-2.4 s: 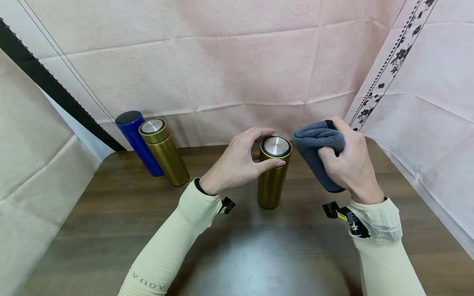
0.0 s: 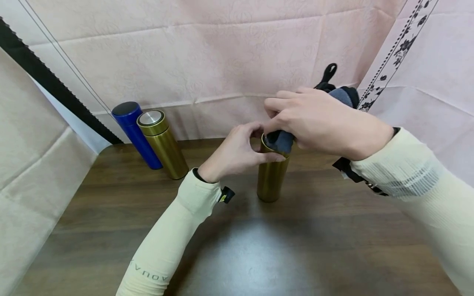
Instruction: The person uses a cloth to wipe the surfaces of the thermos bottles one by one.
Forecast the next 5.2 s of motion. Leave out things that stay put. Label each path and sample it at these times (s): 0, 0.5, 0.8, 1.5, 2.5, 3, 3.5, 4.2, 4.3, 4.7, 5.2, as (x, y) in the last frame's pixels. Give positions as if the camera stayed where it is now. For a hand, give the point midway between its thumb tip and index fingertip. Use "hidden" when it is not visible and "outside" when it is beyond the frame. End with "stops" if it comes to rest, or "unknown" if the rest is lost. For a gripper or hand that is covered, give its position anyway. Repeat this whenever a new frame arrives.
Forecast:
gold thermos bottle: (272, 169) (272, 169) (272, 169) (272, 168) (272, 169) (271, 169) (271, 170) (272, 168) (272, 168) (273, 168) (252, 146)
dark gray folded cloth: (281, 141) (288, 130) (291, 141) (292, 133) (291, 133) (278, 142) (296, 143) (324, 147) (321, 147) (319, 150) (311, 159)
left hand: (279, 148) (279, 146) (279, 147) (278, 146) (278, 147) (278, 148) (277, 147) (268, 159) (268, 163) (272, 167) (252, 144)
right hand: (280, 135) (292, 126) (293, 135) (296, 130) (297, 129) (276, 130) (296, 133) (318, 120) (316, 121) (314, 131) (300, 144)

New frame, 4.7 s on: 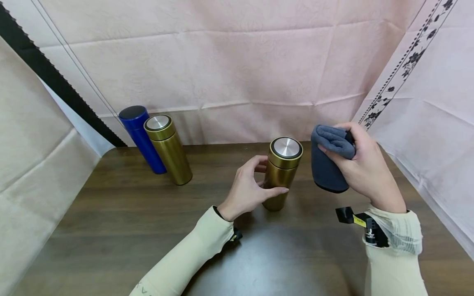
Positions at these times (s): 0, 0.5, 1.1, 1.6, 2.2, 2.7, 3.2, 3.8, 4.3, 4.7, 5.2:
gold thermos bottle: (280, 176) (260, 153) (223, 126) (221, 123) (226, 126) stops
dark gray folded cloth: (328, 160) (320, 168) (296, 185) (284, 179) (282, 191) (279, 184) (283, 192) (276, 191) (291, 185) (276, 191) (292, 188)
left hand: (279, 175) (260, 151) (223, 129) (221, 128) (226, 130) stops
right hand: (323, 139) (309, 153) (287, 169) (278, 159) (270, 176) (271, 163) (270, 174) (263, 168) (277, 165) (265, 168) (276, 169)

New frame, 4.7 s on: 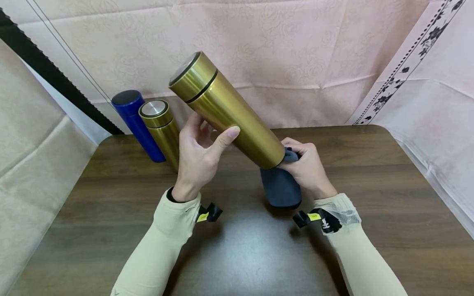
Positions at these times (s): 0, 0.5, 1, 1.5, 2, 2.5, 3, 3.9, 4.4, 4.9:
gold thermos bottle: (227, 111) (228, 113) (229, 111) (226, 112) (229, 112) (228, 112) (229, 109) (260, 126) (297, 129) (323, 124)
dark gray folded cloth: (281, 182) (298, 179) (281, 184) (295, 177) (282, 187) (302, 175) (288, 184) (344, 146) (358, 152) (367, 153)
left hand: (230, 118) (229, 119) (228, 117) (228, 117) (230, 117) (229, 118) (230, 118) (262, 128) (296, 131) (322, 124)
right hand: (269, 158) (281, 159) (265, 160) (279, 155) (263, 161) (284, 152) (268, 159) (347, 116) (361, 120) (370, 123)

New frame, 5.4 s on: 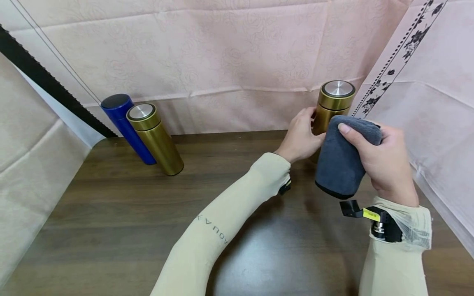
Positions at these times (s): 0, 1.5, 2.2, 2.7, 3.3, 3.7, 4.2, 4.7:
gold thermos bottle: (327, 121) (326, 132) stops
gold thermos bottle: (157, 141) (157, 141) (157, 141) (157, 141) (156, 142) (169, 144) (204, 153) (226, 161)
dark gray folded cloth: (343, 157) (351, 160) (350, 159) (346, 160) (338, 162) (330, 166) (293, 172) (273, 167)
left hand: (324, 121) (315, 109) (165, 112) (139, 122) (145, 122) (159, 122) (199, 132) (227, 143)
right hand: (340, 126) (349, 128) (348, 129) (343, 133) (334, 136) (319, 141) (279, 148) (265, 146)

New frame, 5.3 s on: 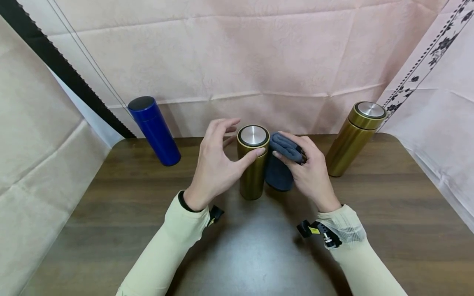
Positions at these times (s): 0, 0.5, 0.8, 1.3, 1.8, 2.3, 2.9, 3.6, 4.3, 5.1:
dark gray folded cloth: (281, 163) (277, 157) (274, 160) (273, 178) (284, 179) (272, 180) (267, 168) (279, 181) (286, 188) (261, 174)
right hand: (275, 143) (275, 150) (272, 162) (268, 190) (266, 205) (272, 179) (263, 172) (256, 195) (258, 202) (257, 170)

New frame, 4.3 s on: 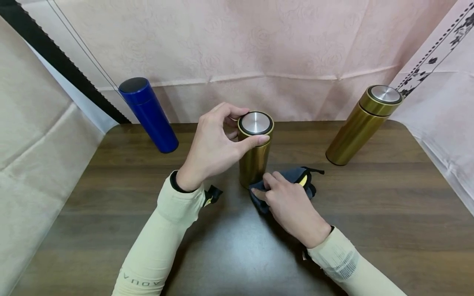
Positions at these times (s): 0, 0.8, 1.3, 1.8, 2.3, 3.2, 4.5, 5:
dark gray folded cloth: (289, 179) (264, 166) (277, 181) (286, 195) (253, 178) (275, 184) (288, 164) (276, 153)
right hand: (260, 194) (260, 161) (237, 175) (243, 189) (251, 174) (231, 170) (283, 139) (276, 135)

